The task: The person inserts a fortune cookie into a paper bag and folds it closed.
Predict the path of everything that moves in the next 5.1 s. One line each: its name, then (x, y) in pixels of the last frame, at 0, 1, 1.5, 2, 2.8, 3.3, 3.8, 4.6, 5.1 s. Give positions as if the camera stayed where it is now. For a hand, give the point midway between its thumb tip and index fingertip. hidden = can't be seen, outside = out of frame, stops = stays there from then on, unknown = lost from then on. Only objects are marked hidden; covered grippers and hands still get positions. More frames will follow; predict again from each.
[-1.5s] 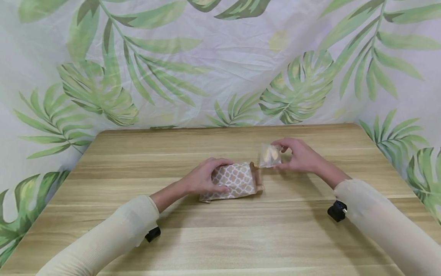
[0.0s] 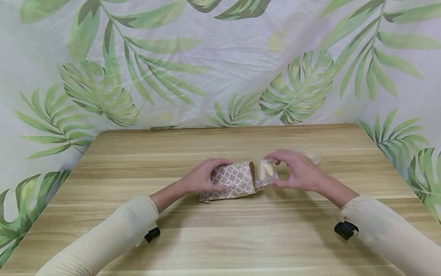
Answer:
fortune cookie in clear wrapper: (266, 171) (263, 172) (262, 171) (261, 174) (256, 175) (257, 177) (257, 176) (255, 179) hidden
right hand: (260, 170) (256, 171) (255, 168) (253, 172) (245, 176) (251, 174) (253, 174) (247, 174) (247, 175)

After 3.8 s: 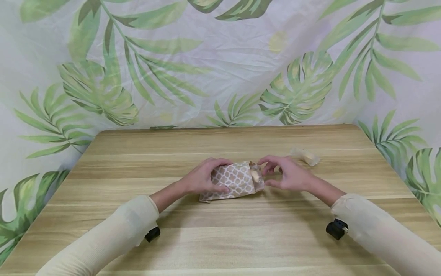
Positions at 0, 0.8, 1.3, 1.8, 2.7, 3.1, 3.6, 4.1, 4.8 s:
right hand: (253, 174) (247, 174) (247, 175) (245, 173) (242, 175) (240, 175) (243, 175) (252, 170) (265, 161)

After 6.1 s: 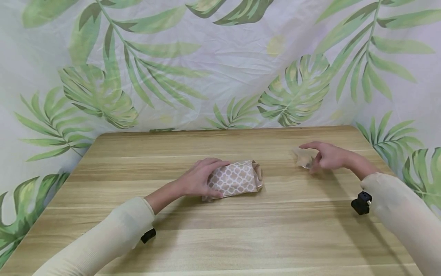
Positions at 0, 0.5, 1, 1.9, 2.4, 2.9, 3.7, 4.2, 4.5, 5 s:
fortune cookie in clear wrapper: (305, 158) (303, 158) (303, 159) (292, 163) (286, 165) (276, 171) (265, 174) (263, 174) (266, 175) (263, 173)
right hand: (295, 158) (295, 158) (293, 160) (283, 163) (276, 166) (266, 171) (255, 172) (254, 172) (260, 172) (255, 170)

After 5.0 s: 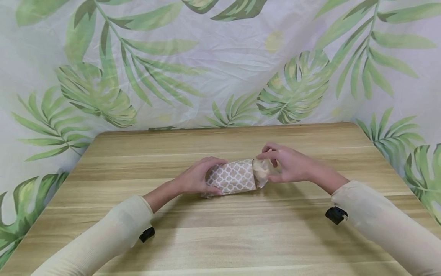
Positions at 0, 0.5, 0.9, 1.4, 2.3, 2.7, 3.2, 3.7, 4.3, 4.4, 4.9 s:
right hand: (254, 168) (253, 166) (250, 170) (253, 169) (254, 170) (252, 170) (247, 170) (249, 170) (250, 169) (250, 169) (246, 172)

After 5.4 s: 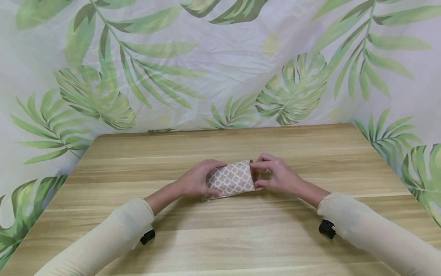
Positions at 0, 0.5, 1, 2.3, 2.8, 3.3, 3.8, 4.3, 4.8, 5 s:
brown and white patterned paper bag: (229, 179) (229, 180) (232, 181) (239, 184) (239, 176) (238, 168) stops
left hand: (217, 179) (216, 179) (215, 174) (221, 167) (221, 161) (222, 160) (224, 161) (226, 166) (227, 156) (227, 155)
right hand: (243, 175) (244, 174) (254, 164) (242, 161) (242, 156) (243, 155) (241, 156) (239, 160) stops

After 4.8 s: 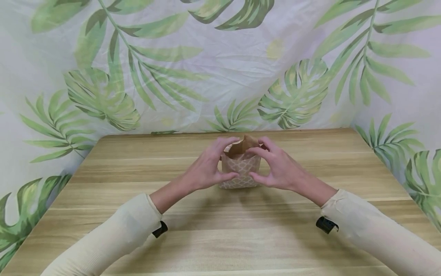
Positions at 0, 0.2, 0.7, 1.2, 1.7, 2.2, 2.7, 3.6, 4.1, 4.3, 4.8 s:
brown and white patterned paper bag: (240, 166) (240, 167) (241, 166) (241, 167) (241, 168) (242, 168) (242, 168) (241, 169) (241, 172) (241, 173) (241, 177)
left hand: (231, 157) (230, 156) (230, 156) (231, 157) (231, 153) (229, 151) (230, 152) (228, 149) stops
right hand: (239, 163) (240, 164) (238, 165) (238, 166) (241, 149) (241, 150) (241, 148) (242, 146) (242, 145) (242, 145) (244, 151)

